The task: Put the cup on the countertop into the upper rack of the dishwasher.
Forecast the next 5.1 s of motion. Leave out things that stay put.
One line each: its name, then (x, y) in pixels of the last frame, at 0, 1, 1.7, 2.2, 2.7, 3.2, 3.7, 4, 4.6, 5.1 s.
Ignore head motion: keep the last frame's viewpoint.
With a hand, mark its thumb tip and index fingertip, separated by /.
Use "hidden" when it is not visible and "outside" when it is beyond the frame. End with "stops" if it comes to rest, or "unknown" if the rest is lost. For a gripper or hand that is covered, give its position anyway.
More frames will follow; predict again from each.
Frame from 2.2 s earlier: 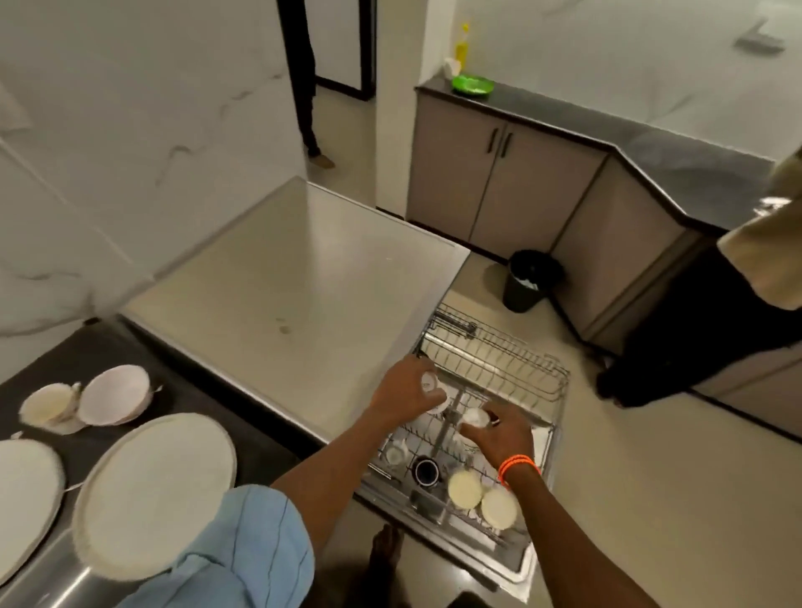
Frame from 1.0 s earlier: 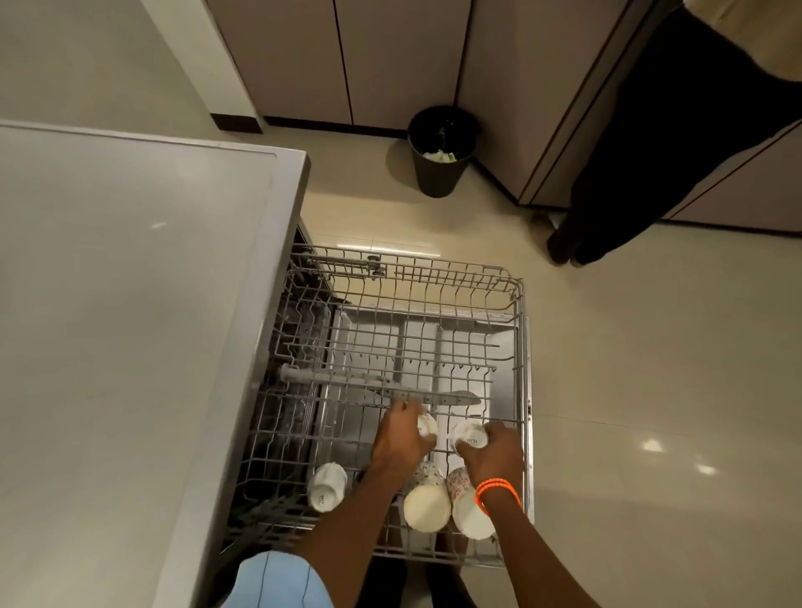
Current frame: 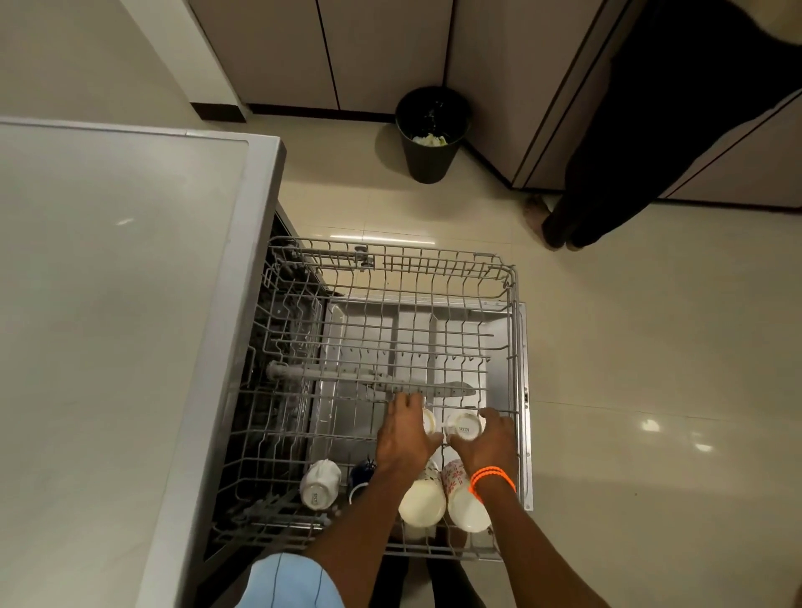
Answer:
small white cup with gold rim: (427, 422) (417, 559) hidden hidden hidden hidden hidden hidden hidden hidden
left hand: (442, 432)/(421, 393) (239, 456)/(227, 415) unknown
right hand: (446, 435)/(475, 415) (299, 441)/(321, 383) outside unknown

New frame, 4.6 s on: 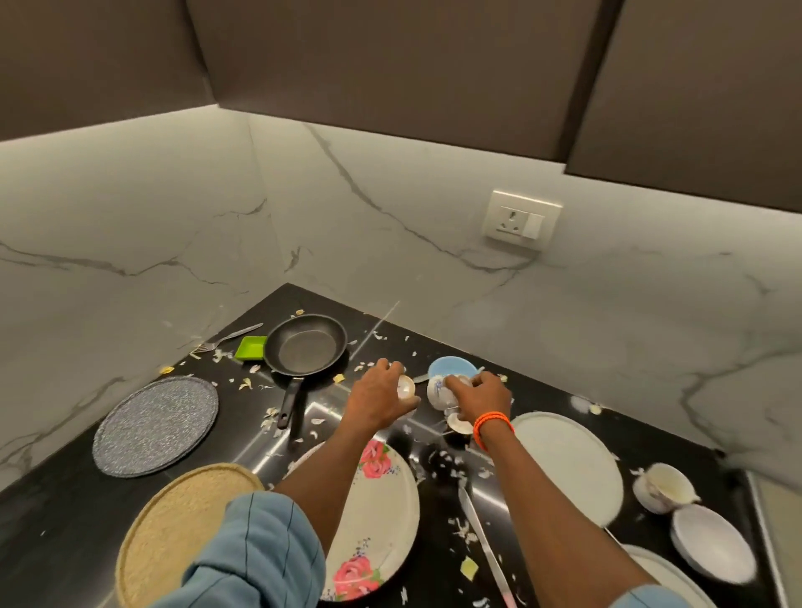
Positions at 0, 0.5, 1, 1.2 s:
small white mug: (403, 389) (578, 492) outside outside
white cup with blue print: (442, 392) (643, 535) outside outside
left hand: (422, 398)/(402, 373) (611, 517)/(581, 463) outside outside
right hand: (446, 377)/(461, 389) (665, 518)/(682, 547) outside outside

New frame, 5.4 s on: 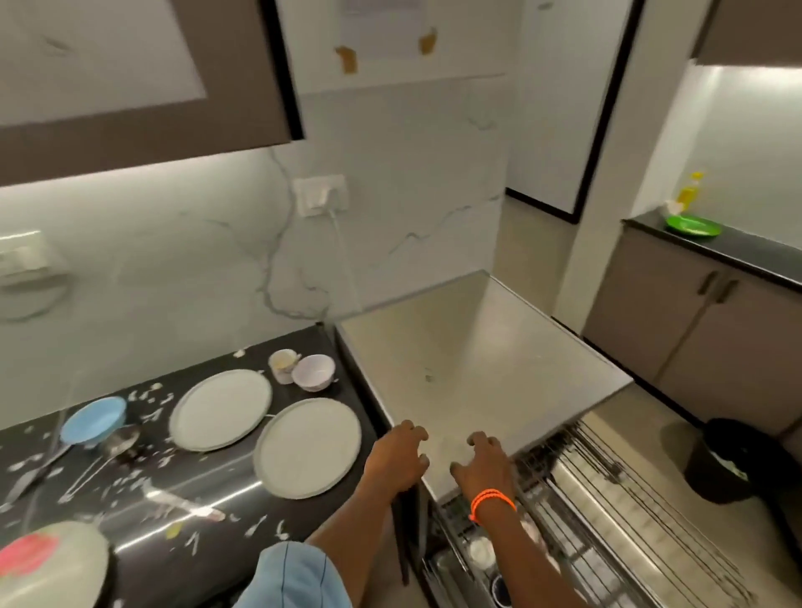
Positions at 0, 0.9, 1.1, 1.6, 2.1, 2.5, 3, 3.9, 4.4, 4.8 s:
cream patterned cup: (284, 365) (284, 365) (284, 365) (287, 360) (272, 361) (323, 352) (496, 413) (559, 517) (523, 496) (512, 491)
left hand: (425, 454)/(427, 436) (265, 389)/(263, 374) (268, 379)/(261, 360) (289, 374)/(283, 343) (284, 365)/(261, 353) (333, 355)/(314, 348) (497, 423)/(484, 408) (536, 523)/(538, 516) (495, 509)/(500, 511) (490, 516)/(488, 509)
right hand: (453, 465)/(466, 447) (304, 389)/(312, 371) (300, 379)/(308, 361) (308, 371)/(316, 362) (319, 370)/(326, 366) (356, 354)/(366, 371) (511, 407)/(510, 422) (549, 514)/(572, 516) (501, 492)/(527, 493) (496, 492)/(517, 491)

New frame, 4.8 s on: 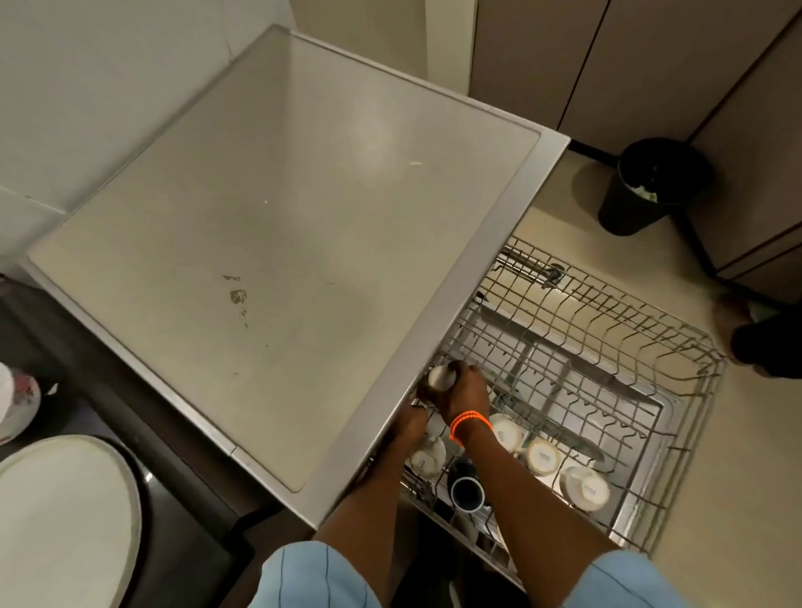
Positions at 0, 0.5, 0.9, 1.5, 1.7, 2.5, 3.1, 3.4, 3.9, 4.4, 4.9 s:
cream patterned cup: (440, 379) (432, 375) (433, 377) hidden hidden (417, 424) stops
right hand: (420, 389)/(447, 368) (414, 399)/(437, 367) (418, 398)/(440, 365) (472, 388)/(498, 359) (491, 393)/(516, 359) outside/(161, 601) outside outside outside outside outside

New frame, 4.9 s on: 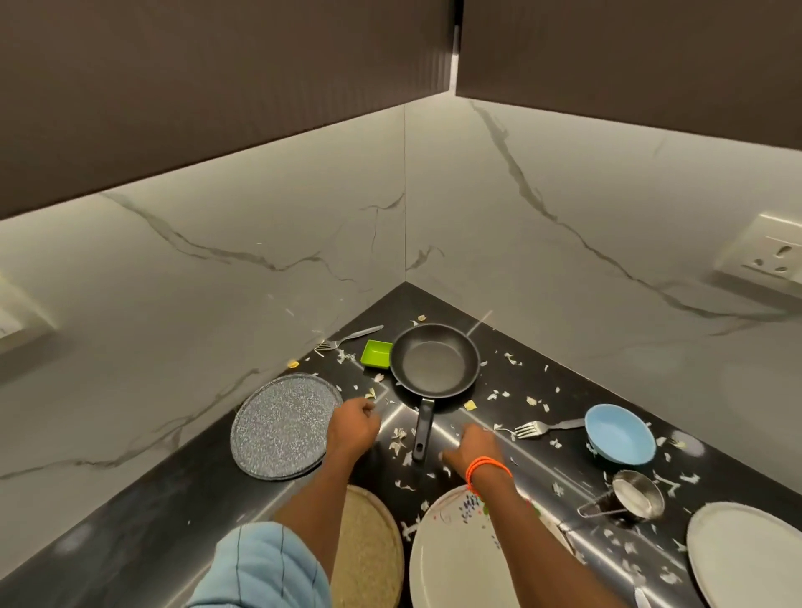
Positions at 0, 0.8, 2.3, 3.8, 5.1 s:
small green square dish: (377, 355) (375, 359) (503, 488) hidden hidden
steel measuring cup: (637, 495) (637, 495) (664, 499) hidden hidden
left hand: (375, 417)/(375, 410) (368, 367)/(362, 373) (512, 482)/(516, 483) unknown
right hand: (439, 455)/(457, 442) (435, 460)/(466, 424) (620, 516)/(619, 515) unknown

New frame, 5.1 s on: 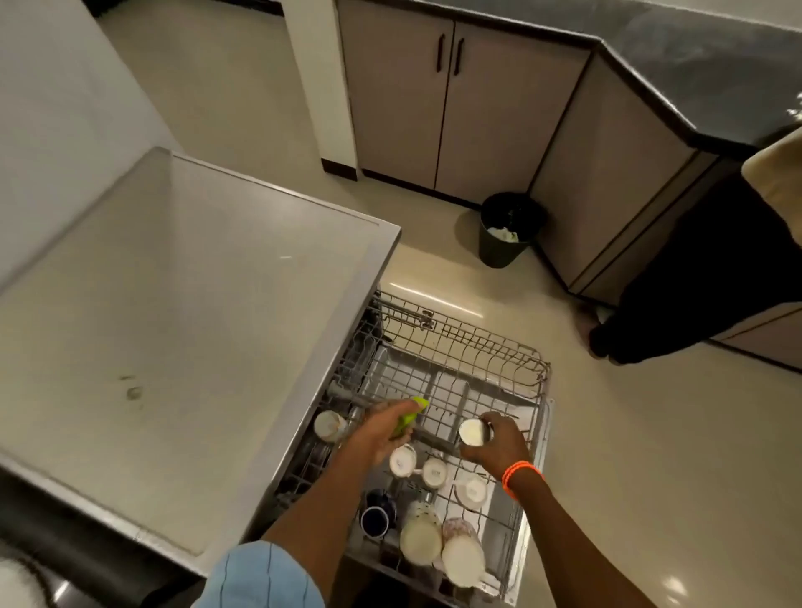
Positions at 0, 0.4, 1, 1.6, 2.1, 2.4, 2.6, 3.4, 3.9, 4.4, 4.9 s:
small green square dish: (409, 415) (424, 408) (425, 420) (426, 425) (419, 439) (419, 439) hidden hidden hidden hidden hidden
steel measuring cup: (474, 432) (461, 431) (455, 435) (463, 434) hidden hidden hidden hidden hidden hidden hidden
left hand: (422, 409)/(418, 409) (439, 417)/(417, 402) (438, 425)/(411, 402) (429, 424)/(402, 405) (420, 421)/(405, 409) (347, 456)/(336, 446) (244, 524)/(231, 504) outside outside outside outside
right hand: (459, 457)/(477, 428) (447, 452)/(463, 420) (445, 453)/(456, 418) (459, 454)/(465, 415) (440, 442)/(449, 396) (389, 470)/(387, 419) (304, 511)/(304, 454) outside outside outside outside

